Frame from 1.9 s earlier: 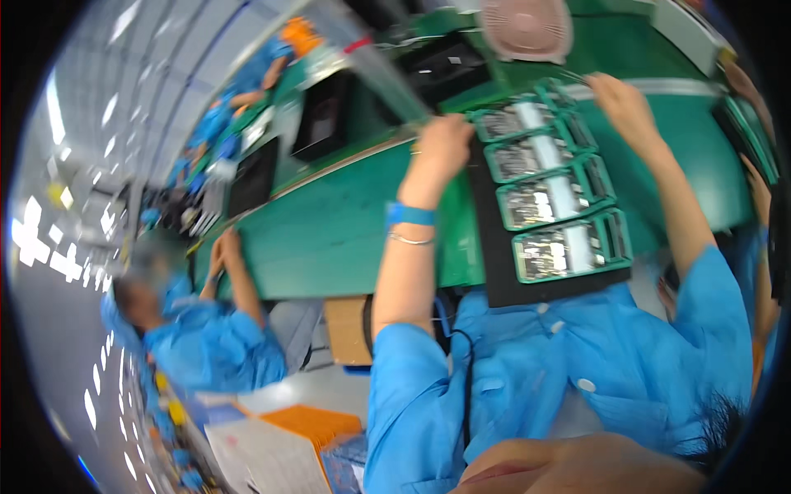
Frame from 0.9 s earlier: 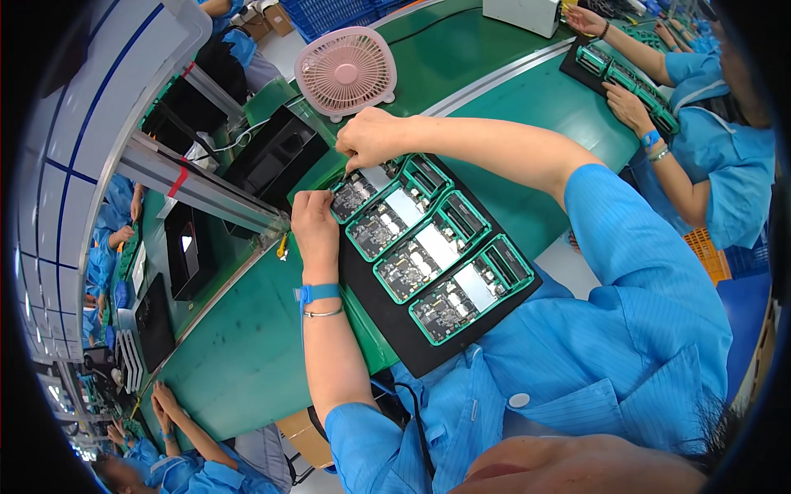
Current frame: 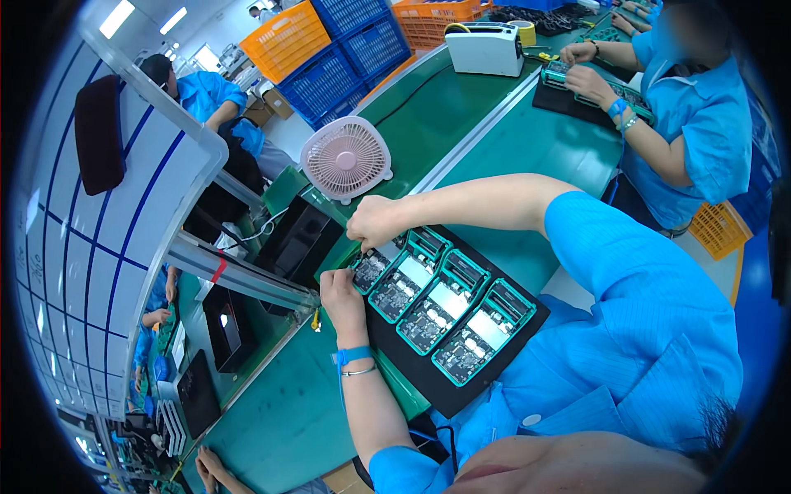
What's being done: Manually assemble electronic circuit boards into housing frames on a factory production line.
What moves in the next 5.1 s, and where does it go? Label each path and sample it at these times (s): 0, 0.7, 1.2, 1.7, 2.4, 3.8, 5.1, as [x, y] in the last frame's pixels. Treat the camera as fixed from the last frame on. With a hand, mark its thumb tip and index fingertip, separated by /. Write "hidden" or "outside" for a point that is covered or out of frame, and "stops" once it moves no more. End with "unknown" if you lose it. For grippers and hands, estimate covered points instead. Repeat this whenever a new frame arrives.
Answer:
metal tweezers: [353, 253] [353, 257] [353, 258] [354, 258] [353, 257] [355, 256] [378, 278]
left hand: [348, 276]/[349, 273] [348, 274]/[347, 274] [348, 275]/[347, 273] [348, 275]/[347, 274] [347, 276]/[347, 276] [348, 274]/[348, 272] [367, 294]/[366, 292]
right hand: [368, 252]/[366, 238] [367, 252]/[366, 238] [366, 253]/[366, 239] [366, 254]/[366, 239] [364, 252]/[361, 239] [367, 251]/[370, 235] [392, 274]/[393, 259]

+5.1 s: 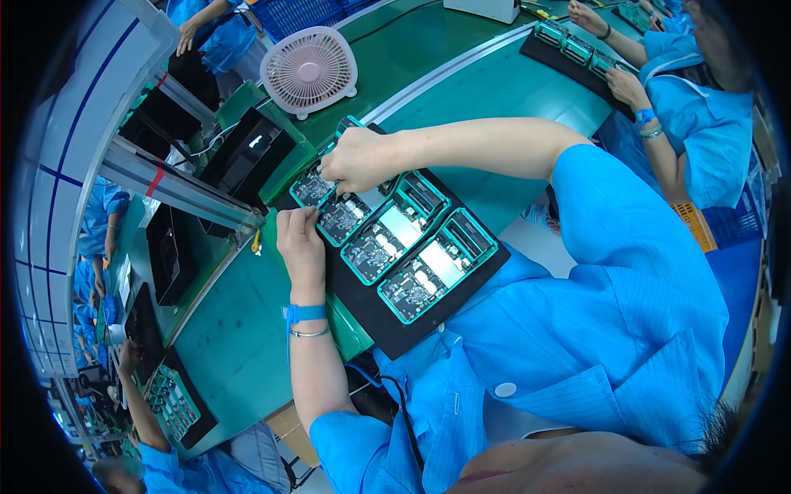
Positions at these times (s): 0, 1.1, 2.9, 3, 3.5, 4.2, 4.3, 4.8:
metal tweezers: [326, 198] [331, 197] [330, 198] [329, 199] [331, 202] [353, 232] [352, 235] [358, 230]
small green pry stick: [318, 210] [324, 210] [324, 212] [323, 213] [333, 225] [347, 243] [349, 245] [351, 248]
left hand: [313, 214]/[312, 211] [317, 217]/[319, 216] [315, 218]/[317, 215] [316, 219]/[318, 216] [320, 221]/[319, 222] [339, 251]/[341, 246] [342, 253]/[344, 248] [343, 259]/[346, 252]
right hand: [342, 194]/[345, 178] [347, 194]/[350, 177] [343, 192]/[344, 176] [344, 192]/[345, 177] [344, 193]/[346, 178] [373, 225]/[371, 212] [376, 226]/[370, 215] [373, 225]/[370, 208]

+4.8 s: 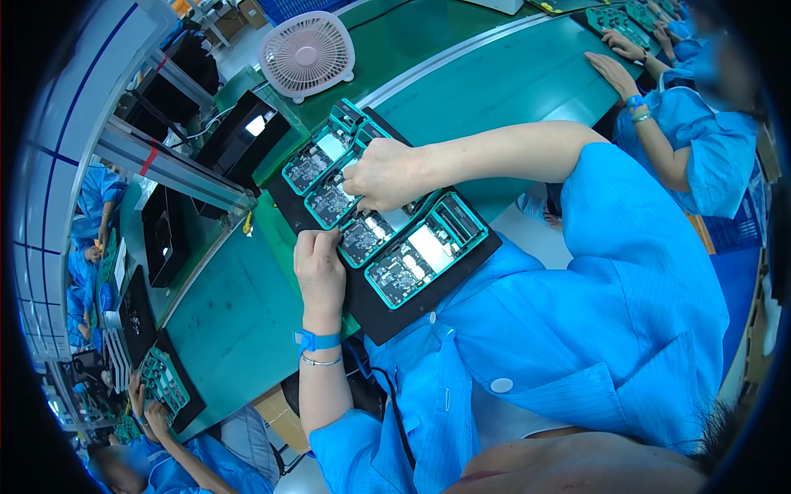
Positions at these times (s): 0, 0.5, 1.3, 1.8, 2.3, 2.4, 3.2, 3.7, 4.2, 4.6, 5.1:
metal tweezers: [349, 212] [348, 215] [348, 214] [364, 230] [382, 248] stops
small green pry stick: [341, 231] [341, 232] [342, 231] [356, 251] [373, 265] [375, 264] [376, 267] [374, 268] [376, 267] stops
left hand: [333, 242]/[336, 234] [334, 242]/[337, 235] [333, 241]/[338, 237] [345, 260]/[349, 256] [366, 278]/[369, 269] [366, 278]/[371, 269] [366, 282]/[373, 271] [365, 285]/[372, 270] [367, 284]/[372, 269] [366, 284]/[373, 270] [368, 281]/[373, 276]
right hand: [364, 208]/[362, 191] [363, 208]/[365, 191] [365, 209]/[367, 193] [377, 222]/[379, 203] [401, 240]/[404, 221] [403, 241]/[406, 221] [403, 245]/[405, 226] stops

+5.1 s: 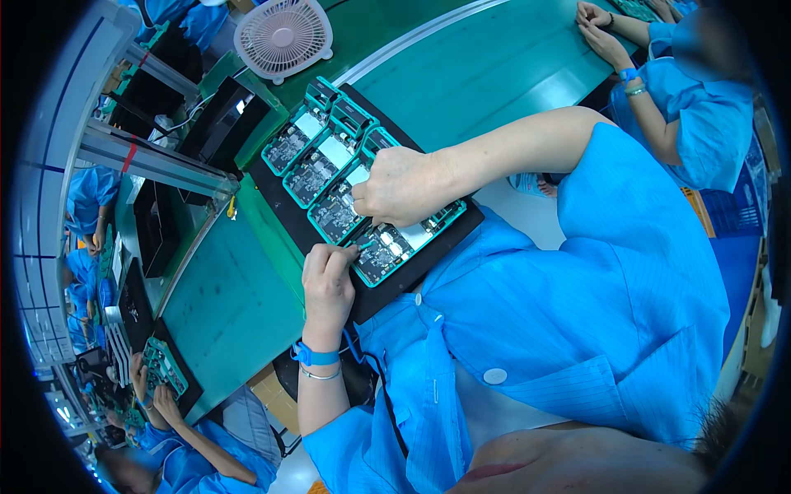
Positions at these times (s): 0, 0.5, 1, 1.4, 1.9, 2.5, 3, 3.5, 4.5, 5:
black tray with four green circuit board housings: [358, 204] [360, 197] [399, 149] [462, 115] stops
black tray with four green circuit board housings: [168, 369] [168, 369] [168, 369] [168, 369] [168, 369] [168, 369] [168, 369] [168, 369] [241, 317] [254, 304]
metal tweezers: [360, 230] [385, 127] [316, 154] [246, 230] [258, 221] [264, 229] [263, 232] [232, 188] [245, 236] [245, 232]
small green pry stick: [361, 247] [295, 239] [382, 151] hidden hidden hidden hidden hidden [221, 379] [242, 367]
left hand: [348, 260]/[352, 254] [322, 281]/[295, 225] [401, 191]/[378, 134] [359, 155]/[353, 140] [325, 161]/[318, 145] [327, 165]/[316, 140] [324, 167]/[313, 143] [332, 196]/[317, 177] [222, 377]/[216, 377] [252, 362]/[243, 357]
right hand: [381, 222]/[381, 205] [392, 125]/[410, 109] [317, 153]/[328, 130] [248, 225]/[254, 203] [261, 217]/[268, 203] [268, 225]/[272, 206] [266, 227]/[273, 210] [232, 184]/[249, 187] [262, 255]/[260, 252] [251, 251]/[255, 244]

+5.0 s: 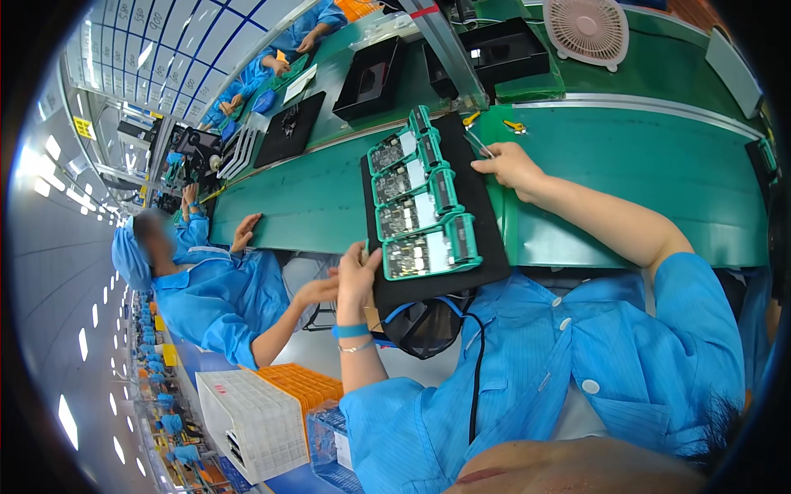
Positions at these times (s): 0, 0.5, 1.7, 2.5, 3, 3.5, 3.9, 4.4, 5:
black tray with four green circuit board housings: [429, 207] [508, 227] [496, 215] [493, 222] stops
metal tweezers: [480, 144] [566, 141] [502, 112] [477, 113] [477, 115] [476, 115] [476, 116] [476, 116] [473, 154]
small green pry stick: [366, 248] [440, 283] [467, 116] [463, 124] [463, 128] [462, 128] [463, 129] [465, 131] [459, 158]
left hand: [381, 252]/[374, 241] [458, 284]/[439, 257] [459, 123]/[462, 118] [456, 125]/[456, 123] [456, 131]/[457, 127] [456, 131]/[457, 127] [455, 130]/[458, 127] [458, 130]/[457, 130] [453, 156]/[454, 154]
right hand: [474, 164]/[478, 161] [545, 166]/[550, 166] [515, 111]/[521, 108] [490, 118]/[502, 109] [487, 125]/[502, 114] [487, 128]/[501, 116] [488, 126]/[500, 116] [488, 126]/[499, 116] [487, 157]/[504, 147]

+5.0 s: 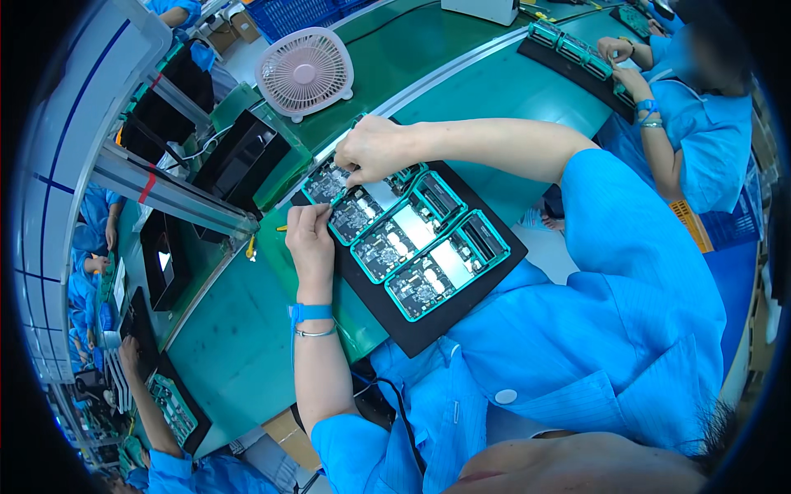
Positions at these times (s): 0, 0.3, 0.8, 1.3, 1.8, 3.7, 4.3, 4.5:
left hand: [325, 211]/[325, 208] [327, 215]/[328, 212] [326, 217]/[328, 214] [328, 217]/[330, 214] [328, 217]/[328, 213] [354, 254]/[357, 249] stops
right hand: [354, 188]/[362, 167] [356, 190]/[362, 171] [356, 192]/[361, 173] [357, 193]/[361, 175] [356, 193]/[362, 176] [386, 224]/[391, 205] stops

